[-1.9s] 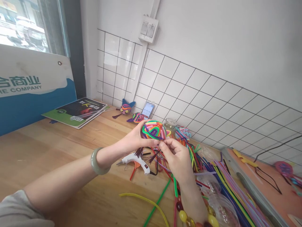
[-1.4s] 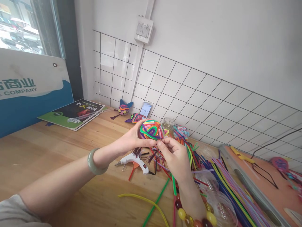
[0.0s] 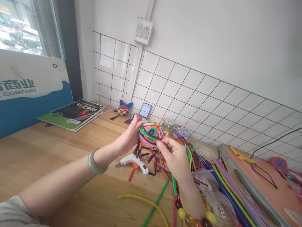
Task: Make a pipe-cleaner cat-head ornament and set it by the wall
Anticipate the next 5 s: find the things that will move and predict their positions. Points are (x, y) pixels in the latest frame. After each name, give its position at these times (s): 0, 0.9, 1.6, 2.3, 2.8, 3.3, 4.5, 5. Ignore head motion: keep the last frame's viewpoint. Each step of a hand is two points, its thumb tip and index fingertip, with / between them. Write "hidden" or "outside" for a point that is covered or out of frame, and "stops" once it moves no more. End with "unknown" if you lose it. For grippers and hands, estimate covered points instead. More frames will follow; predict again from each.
left hand: (137, 114)/(156, 122) (137, 115)/(156, 123) (137, 115)/(157, 124) (142, 118)/(157, 125) (155, 142)/(152, 123) (154, 140)/(151, 123) (151, 148)/(151, 118) (136, 114)/(156, 122)
right hand: (157, 141)/(157, 147) (157, 140)/(162, 143) (157, 140)/(162, 132) (158, 140)/(162, 133) (158, 141)/(161, 133) (156, 141)/(160, 133) (158, 140)/(161, 133) (160, 139)/(163, 131)

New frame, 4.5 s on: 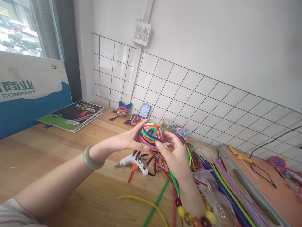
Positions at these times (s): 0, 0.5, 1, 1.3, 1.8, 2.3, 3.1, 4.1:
multicolored pipe-cleaner cat-head ornament: (151, 134) (152, 135) (153, 137) (154, 136) (167, 132) (173, 130) (172, 130) (152, 133)
left hand: (150, 148)/(150, 119) (135, 115)/(155, 122) (137, 116)/(156, 125) (138, 115)/(152, 124) (138, 117)/(139, 119) (144, 125)/(141, 129) (147, 126)/(141, 131) (155, 140)/(145, 117)
right hand: (157, 141)/(160, 133) (159, 139)/(162, 132) (158, 141)/(164, 128) (161, 138)/(167, 127) (177, 132)/(175, 128) (185, 131)/(178, 129) (183, 131)/(178, 130) (157, 139)/(169, 126)

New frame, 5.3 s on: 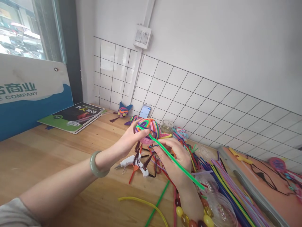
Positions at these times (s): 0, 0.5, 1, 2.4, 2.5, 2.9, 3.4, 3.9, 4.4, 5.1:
multicolored pipe-cleaner cat-head ornament: (148, 131) (148, 131) (146, 130) (148, 135) (147, 133) (148, 136) (149, 137) (149, 136) (149, 135) (148, 132)
left hand: (150, 129)/(148, 121) (154, 135)/(144, 118) (154, 135)/(140, 114) (155, 137)/(148, 123) (155, 136)/(148, 123) (155, 138)/(149, 125) (155, 136)/(151, 128) (156, 135)/(153, 129) (155, 134)/(151, 127) (154, 138)/(144, 119)

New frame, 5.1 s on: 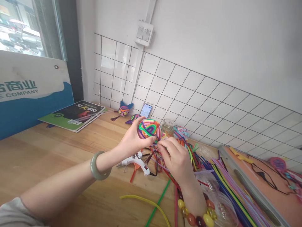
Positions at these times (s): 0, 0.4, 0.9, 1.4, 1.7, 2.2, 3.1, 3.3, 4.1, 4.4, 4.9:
multicolored pipe-cleaner cat-head ornament: (150, 131) (149, 133) (151, 135) (151, 136) (151, 136) (151, 137) stops
left hand: (156, 137)/(146, 117) (156, 134)/(149, 122) (157, 137)/(152, 126) (157, 135)/(153, 127) (157, 137)/(153, 128) (157, 138)/(155, 131) (157, 138)/(156, 132) (157, 138)/(155, 131) (156, 137)/(156, 130) (157, 138)/(156, 132) (157, 140)/(158, 134)
right hand: (160, 145)/(157, 145) (163, 146)/(159, 144) (162, 147)/(158, 148) (159, 147)/(155, 146) (160, 147)/(155, 147) (160, 147)/(155, 149) (160, 149)/(154, 148) (160, 148)/(154, 148) (163, 149)/(159, 148) (165, 149)/(161, 149) (166, 149)/(161, 150)

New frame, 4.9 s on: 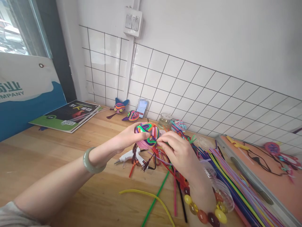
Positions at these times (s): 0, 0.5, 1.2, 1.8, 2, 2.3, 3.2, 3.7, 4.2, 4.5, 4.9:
left hand: (152, 134)/(154, 129) (153, 136)/(150, 126) (153, 139)/(147, 122) (154, 142)/(147, 117) (153, 139)/(147, 119) (154, 136)/(149, 128) (154, 137)/(155, 135) (154, 136)/(156, 133) (158, 146)/(160, 138) (156, 147)/(158, 139) (155, 146)/(155, 136)
right hand: (161, 143)/(156, 144) (159, 144)/(156, 146) (160, 144)/(157, 148) (160, 144)/(158, 147) (160, 144)/(158, 147) (160, 144)/(157, 147) (160, 145)/(155, 138) (160, 145)/(152, 141) stops

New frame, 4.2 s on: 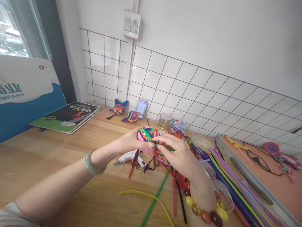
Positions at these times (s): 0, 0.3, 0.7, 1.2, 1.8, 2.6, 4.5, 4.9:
multicolored pipe-cleaner cat-head ornament: (148, 138) (148, 138) (148, 136) (147, 139) (146, 135) (149, 139) (143, 127) (141, 124)
left hand: (157, 146)/(159, 138) (155, 148)/(157, 140) (154, 146)/(154, 136) (150, 153)/(150, 133) (150, 146)/(147, 129) (152, 150)/(149, 133) (148, 135)/(142, 120) (147, 130)/(142, 118)
right hand: (159, 145)/(151, 140) (159, 146)/(150, 141) (158, 145)/(150, 140) (148, 145)/(143, 147) (219, 133)/(216, 141) (172, 137)/(169, 142) (275, 143)/(265, 141) (171, 142)/(169, 141)

